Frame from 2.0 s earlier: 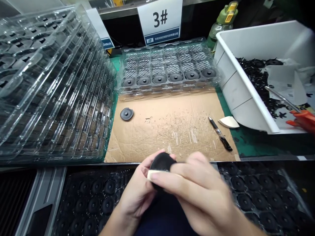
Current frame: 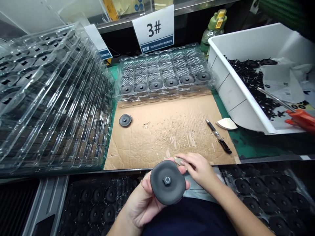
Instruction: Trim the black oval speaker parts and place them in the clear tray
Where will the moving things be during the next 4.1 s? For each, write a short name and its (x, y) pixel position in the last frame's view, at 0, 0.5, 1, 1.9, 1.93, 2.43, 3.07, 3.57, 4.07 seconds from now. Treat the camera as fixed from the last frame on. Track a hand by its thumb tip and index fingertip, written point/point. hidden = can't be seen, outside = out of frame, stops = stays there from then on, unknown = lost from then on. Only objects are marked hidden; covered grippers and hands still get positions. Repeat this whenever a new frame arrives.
black oval speaker part: (168, 182) (172, 186) (164, 181) (153, 201) (154, 195) (156, 183) (154, 181) (147, 182) (152, 189)
cream wedge sponge: (179, 161) (171, 166) (157, 161) (135, 183) (140, 180) (182, 157) (156, 197) (180, 158) (141, 166)
left hand: (149, 182)/(172, 162) (166, 186)/(178, 176) (153, 189)/(168, 166) (151, 193)/(156, 189) (149, 195)/(156, 185) (141, 188)/(158, 160) (149, 187)/(159, 160) (130, 190)/(152, 161) (139, 194)/(157, 164)
right hand: (185, 158)/(178, 155) (180, 166)/(162, 169) (173, 160)/(155, 162) (155, 183)/(137, 185) (160, 177)/(142, 180) (183, 158)/(175, 151) (168, 193)/(151, 190) (180, 159)/(174, 152) (164, 178)/(148, 170)

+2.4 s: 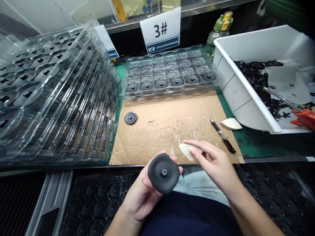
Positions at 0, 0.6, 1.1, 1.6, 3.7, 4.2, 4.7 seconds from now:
black oval speaker part: (163, 173) (161, 172) (155, 171) (160, 179) hidden (161, 184) (159, 177)
cream wedge sponge: (187, 151) (165, 185) (185, 153) (150, 157) hidden (181, 148) (148, 176)
left hand: (150, 176)/(165, 153) (158, 176)/(165, 153) (141, 177)/(159, 153) (148, 182)/(163, 157) unknown
right hand: (188, 152)/(180, 147) (176, 181)/(160, 179) (185, 154)/(179, 147) (172, 168)/(157, 160) (170, 178)/(151, 181) (182, 156)/(172, 149) (163, 178)/(144, 183)

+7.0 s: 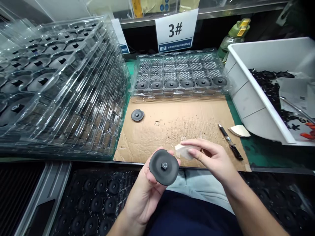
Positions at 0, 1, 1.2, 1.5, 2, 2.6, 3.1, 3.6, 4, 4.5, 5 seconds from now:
black oval speaker part: (164, 167) (179, 172) (185, 195) (188, 189) (177, 174) (171, 167) (171, 167) (169, 171) (167, 170) (156, 177) (163, 185)
cream wedge sponge: (184, 151) (185, 162) (181, 172) (190, 180) (189, 145) (172, 181) (190, 156) (179, 146) stops
left hand: (154, 171)/(163, 151) (174, 178)/(178, 155) (190, 181)/(198, 173) (183, 182)/(193, 169) (169, 172)/(179, 159) (173, 168)/(173, 152) (161, 171)/(171, 151) (150, 163)/(175, 153) (178, 187)/(145, 147) (170, 200)/(136, 154) (178, 214)/(150, 159)
right hand: (184, 153)/(176, 149) (196, 171)/(181, 170) (192, 179)/(169, 181) (211, 181)/(194, 172) (190, 147)/(182, 144) (178, 180)/(164, 174) (194, 152)/(184, 149) (187, 157)/(180, 155) (191, 164)/(187, 162) (171, 188)/(169, 182) (170, 197)/(169, 185)

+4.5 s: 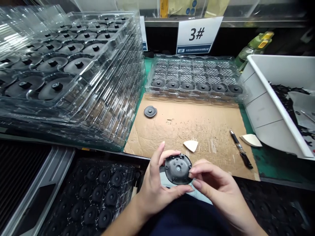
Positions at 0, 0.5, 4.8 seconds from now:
black oval speaker part: (179, 169) (185, 178) hidden
left hand: (191, 193)/(162, 144) (198, 207)/(174, 151) unknown
right hand: (194, 181)/(193, 175) (192, 190)/(191, 178) (125, 118)/(116, 111)

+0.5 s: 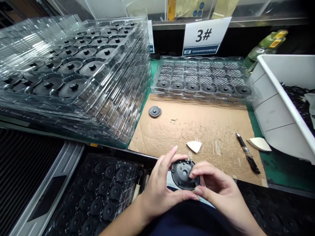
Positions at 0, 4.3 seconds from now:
right hand: (192, 187)/(191, 176) (130, 114)/(123, 109)

